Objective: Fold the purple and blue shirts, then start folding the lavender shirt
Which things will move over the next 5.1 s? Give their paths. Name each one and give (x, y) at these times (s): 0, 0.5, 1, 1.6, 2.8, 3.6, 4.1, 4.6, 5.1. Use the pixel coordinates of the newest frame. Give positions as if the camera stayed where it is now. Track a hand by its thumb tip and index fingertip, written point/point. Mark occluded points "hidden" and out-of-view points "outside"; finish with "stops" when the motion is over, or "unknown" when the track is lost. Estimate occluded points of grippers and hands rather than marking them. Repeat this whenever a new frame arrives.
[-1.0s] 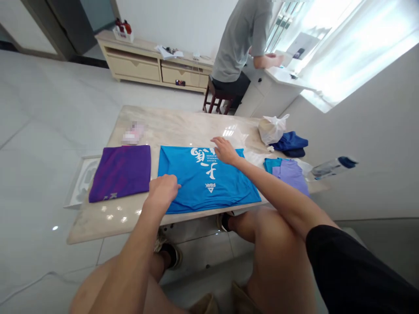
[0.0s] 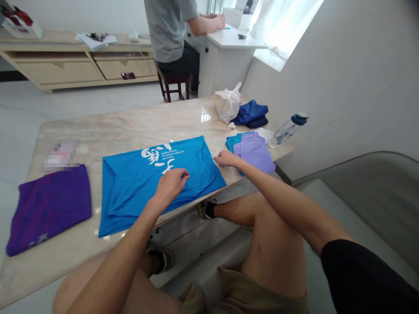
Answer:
bright blue shirt with white print: (157, 181) (159, 182) (171, 184) (145, 190) (150, 193) (152, 191) (152, 189) (150, 191) (143, 196)
left hand: (187, 177)/(188, 178) (212, 170)/(206, 171) (218, 185)/(215, 189) (153, 199)/(151, 199) (123, 208)/(117, 206) (121, 214)/(125, 213) (117, 208)/(124, 214) (111, 213)/(109, 225) (102, 230)/(99, 237)
right hand: (214, 158)/(217, 163) (207, 154)/(206, 162) (210, 145)/(210, 149) (166, 137)/(169, 144) (141, 152)/(146, 156) (133, 154)/(135, 153) (166, 152)/(172, 151) (171, 148)/(173, 144) (169, 192)/(173, 193)

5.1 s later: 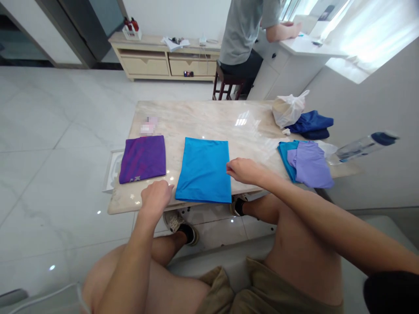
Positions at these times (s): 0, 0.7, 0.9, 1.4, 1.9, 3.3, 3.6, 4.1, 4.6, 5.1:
bright blue shirt with white print: (204, 170) (207, 174) (206, 174) (207, 174) (208, 174) (210, 144) (208, 145) (205, 146) (206, 146) (200, 150)
left hand: (173, 186)/(167, 191) (174, 197)/(174, 200) (176, 174)/(176, 175) (187, 158)/(184, 168) (198, 167)/(191, 173) (182, 139)/(172, 145) (179, 140)/(173, 142) stops
right hand: (228, 173)/(229, 175) (233, 192)/(239, 194) (237, 175)/(235, 177) (225, 167)/(228, 172) (225, 169)/(233, 172) (242, 120)/(241, 125) (238, 122)/(240, 129) (232, 121)/(232, 129) (232, 121)/(235, 129) (222, 138)/(221, 135)

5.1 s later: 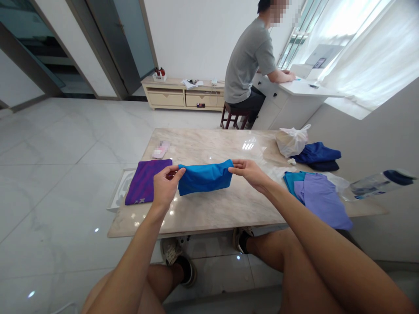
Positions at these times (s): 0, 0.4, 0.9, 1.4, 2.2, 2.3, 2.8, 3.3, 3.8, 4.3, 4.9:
bright blue shirt with white print: (205, 177) (204, 174) (203, 174) (206, 173) (205, 175) (205, 175) (203, 175) (206, 197) (206, 197) (207, 198) (202, 198)
left hand: (186, 168)/(182, 168) (176, 166)/(171, 165) (176, 165)/(171, 165) (178, 167)/(174, 166) (177, 168)/(174, 168) (176, 168)/(174, 168) (172, 165)/(170, 166) (183, 183)/(182, 183) (185, 207)/(178, 212) (193, 221)/(195, 211) (196, 205)/(190, 212)
right hand: (226, 168)/(225, 164) (228, 162)/(231, 160) (232, 159)/(232, 160) (232, 156)/(234, 157) (232, 159)/(233, 159) (232, 158)/(233, 159) (232, 158)/(237, 162) (230, 185)/(232, 183) (227, 213)/(238, 213) (224, 211)/(227, 206) (218, 206)/(221, 203)

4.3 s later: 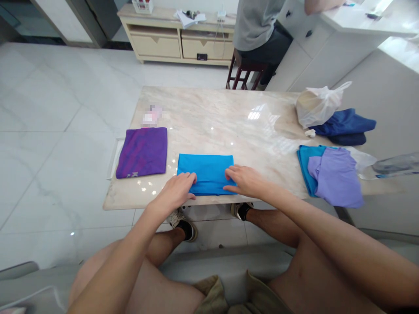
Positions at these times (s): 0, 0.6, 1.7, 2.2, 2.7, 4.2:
bright blue shirt with white print: (207, 174) (201, 173) (201, 180) (201, 180) (202, 183) (204, 177)
left hand: (192, 196)/(193, 187) (194, 181)/(188, 187) (186, 176)/(186, 177) (182, 177)/(181, 176) (187, 194)/(182, 195) (195, 173)/(195, 159)
right hand: (225, 187)/(229, 182) (219, 181)/(222, 178) (211, 163)/(214, 165) (204, 158)/(204, 158) (191, 172)/(183, 171) (216, 161)/(215, 149)

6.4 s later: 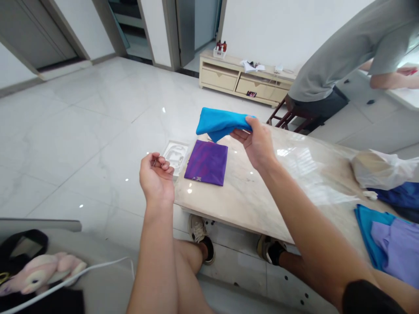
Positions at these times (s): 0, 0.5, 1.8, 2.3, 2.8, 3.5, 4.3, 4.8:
bright blue shirt with white print: (223, 123) (209, 157) (207, 164) (207, 166) (201, 156) stops
left hand: (156, 152)/(156, 157) (166, 152)/(164, 157) (186, 165)/(184, 169) (201, 185)/(199, 182) (187, 171)/(184, 176) (187, 170)/(182, 174) (191, 168)/(186, 172) (195, 168)/(189, 172)
right hand: (242, 114)/(239, 125) (217, 164)/(216, 166) (203, 176)/(203, 176) (220, 162)/(225, 157) (206, 171)/(206, 158) (197, 170)/(201, 157) (203, 168)/(201, 156) (203, 168)/(201, 156)

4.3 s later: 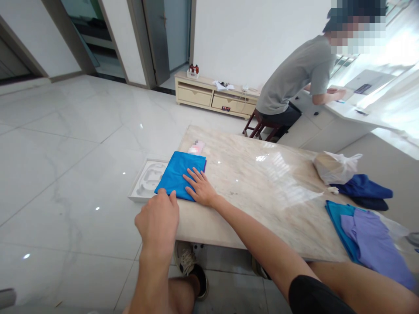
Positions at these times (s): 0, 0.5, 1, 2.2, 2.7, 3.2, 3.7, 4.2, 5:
lavender shirt: (378, 247) (378, 247) (378, 247) (378, 247) (378, 247) (378, 247) (378, 247) outside (283, 198)
left hand: (169, 193)/(165, 197) (174, 192)/(168, 197) (177, 193)/(172, 199) (175, 195)/(170, 201) (174, 197)/(170, 202) (178, 194)/(174, 200) (296, 218)/(298, 194) (315, 228)/(308, 222) (291, 189)/(277, 191)
right hand: (185, 188)/(182, 175) (184, 188)/(182, 175) (184, 188)/(182, 175) (186, 184)/(187, 177) (185, 173)/(186, 162) (222, 173)/(218, 160) (369, 206)/(355, 201) (371, 236)/(371, 234) (291, 198)/(287, 201)

